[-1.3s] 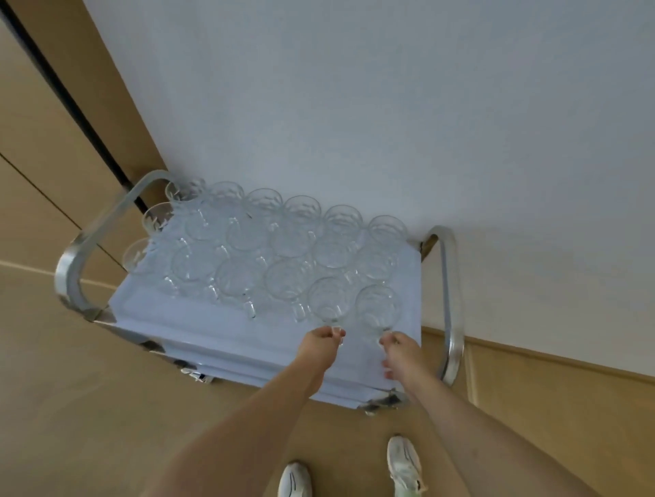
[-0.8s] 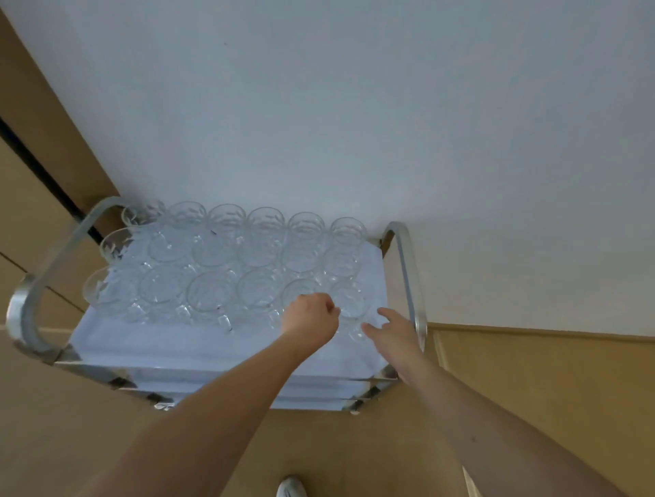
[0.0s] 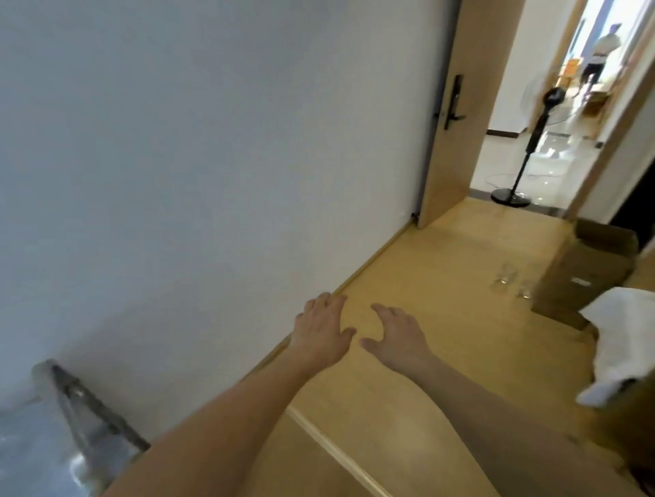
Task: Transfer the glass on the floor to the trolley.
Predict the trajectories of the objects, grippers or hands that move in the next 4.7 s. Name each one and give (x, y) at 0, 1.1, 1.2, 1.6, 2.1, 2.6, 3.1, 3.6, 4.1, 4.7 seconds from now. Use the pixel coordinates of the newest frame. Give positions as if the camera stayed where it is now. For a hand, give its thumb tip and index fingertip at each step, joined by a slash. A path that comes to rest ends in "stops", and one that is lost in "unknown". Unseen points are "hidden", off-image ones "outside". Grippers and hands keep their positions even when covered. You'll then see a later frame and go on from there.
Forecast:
clear glass mug: (506, 275) (506, 275) (506, 275) (506, 275) (506, 275) (506, 275) (506, 275) (506, 275) (510, 278) (521, 227)
clear glass mug: (526, 291) (526, 291) (526, 291) (526, 291) (526, 291) (526, 291) (526, 291) (526, 291) (536, 293) (550, 246)
left hand: (354, 325)/(342, 292) (484, 241)/(483, 224) (487, 236)/(483, 221) (505, 213)/(497, 205) (527, 199)/(518, 196) (524, 193)/(517, 193) (524, 215)/(514, 216) (518, 254)/(511, 255) (512, 277)/(511, 277) (526, 225)/(525, 225)
right hand: (359, 337)/(374, 303) (485, 255)/(511, 249) (489, 250)/(513, 246) (514, 225)/(533, 224) (530, 213)/(546, 216) (536, 202)/(549, 210) (542, 230)/(549, 242) (533, 269)/(535, 280) (527, 284)/(526, 286) (544, 236)/(544, 238)

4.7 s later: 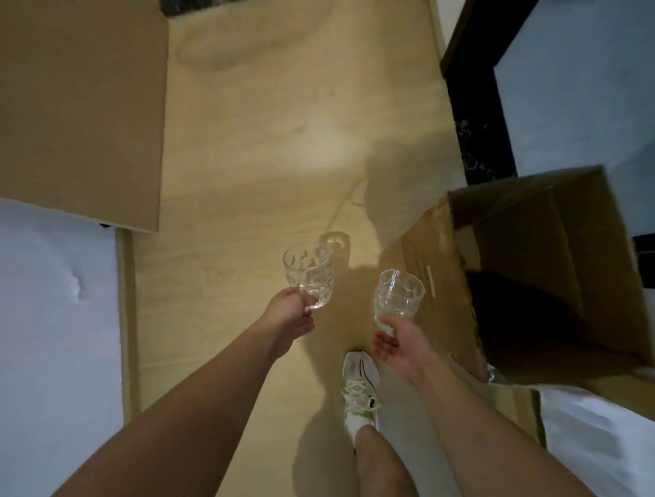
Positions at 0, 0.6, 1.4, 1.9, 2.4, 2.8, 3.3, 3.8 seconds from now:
clear glass mug: (397, 298) outside hidden hidden hidden hidden hidden hidden

